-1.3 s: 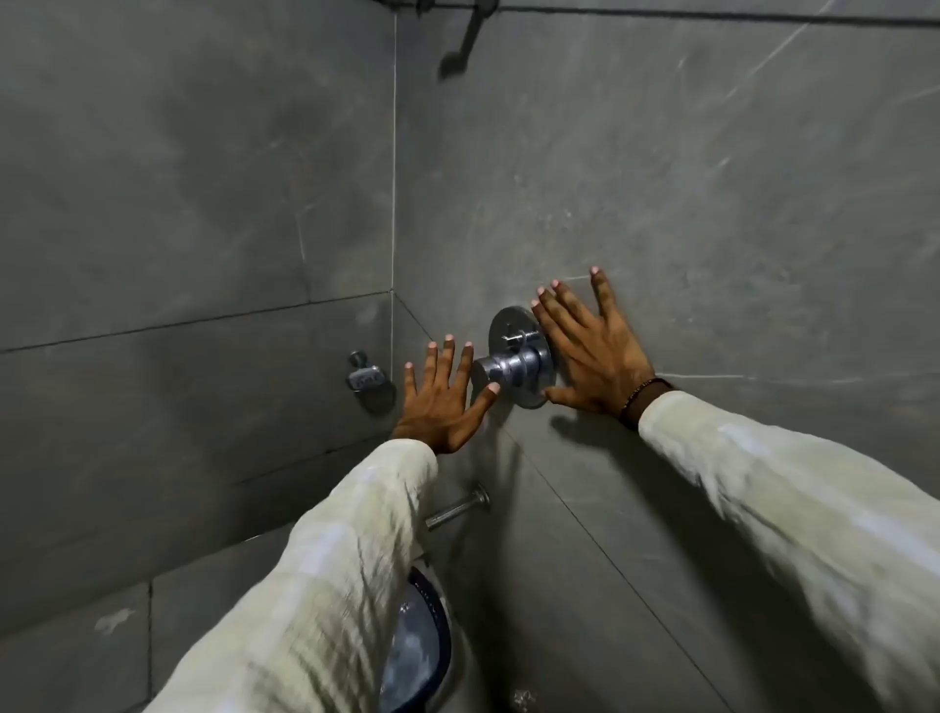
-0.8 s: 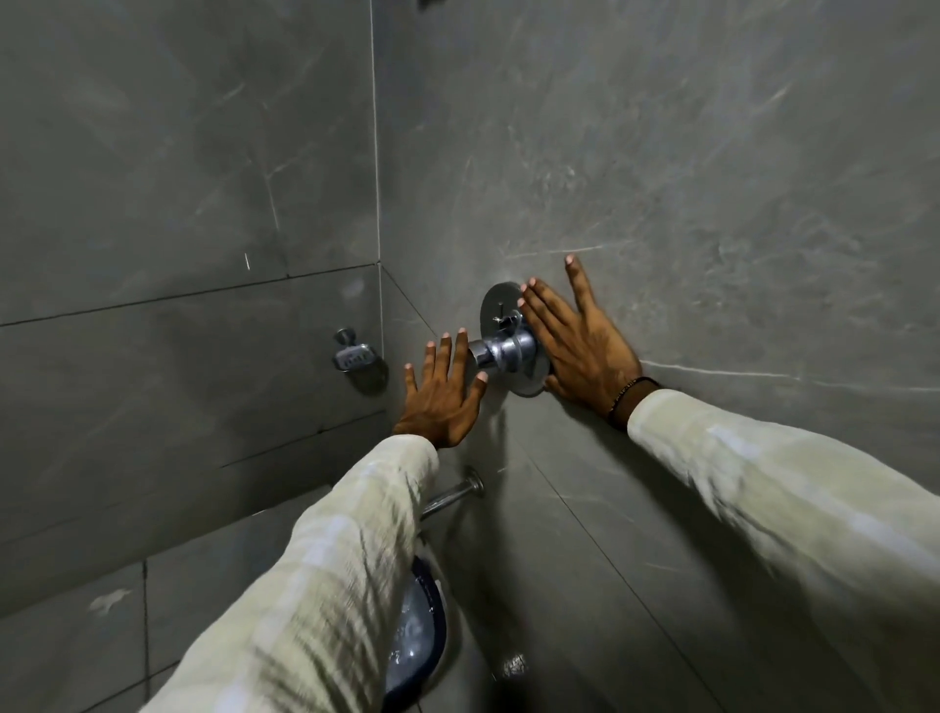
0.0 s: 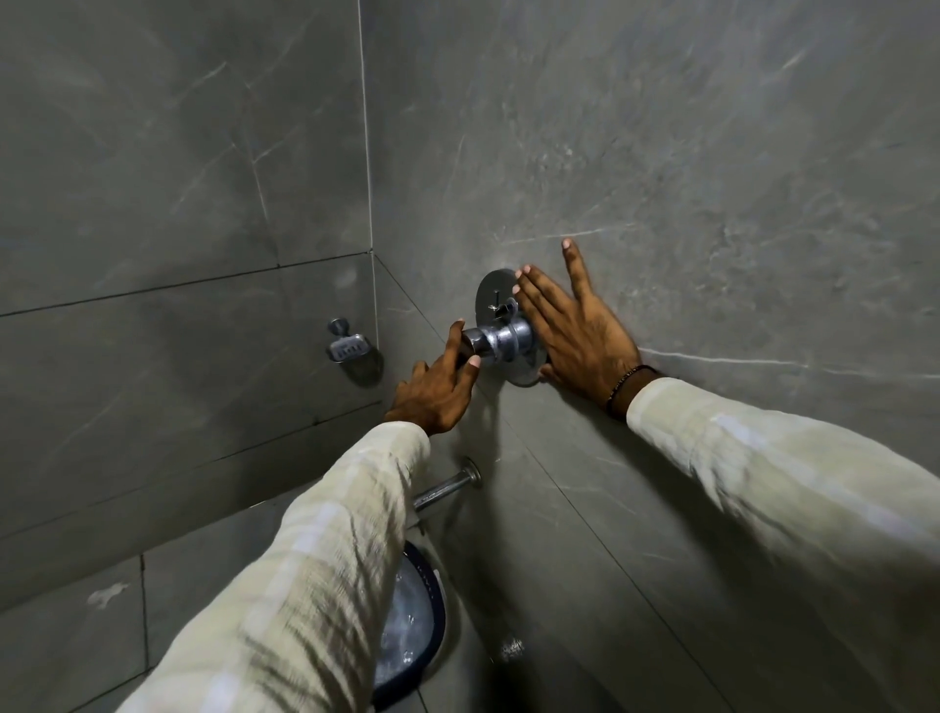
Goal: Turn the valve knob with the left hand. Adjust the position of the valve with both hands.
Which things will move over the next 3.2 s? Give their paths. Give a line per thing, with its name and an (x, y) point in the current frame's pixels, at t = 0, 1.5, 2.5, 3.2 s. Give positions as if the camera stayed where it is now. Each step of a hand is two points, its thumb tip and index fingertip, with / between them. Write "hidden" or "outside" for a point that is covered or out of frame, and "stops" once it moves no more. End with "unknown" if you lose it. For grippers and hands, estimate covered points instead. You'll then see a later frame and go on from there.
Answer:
left hand: (477, 357)/(459, 319) (478, 353)/(464, 315) (501, 310)/(492, 303) (499, 320)/(495, 307)

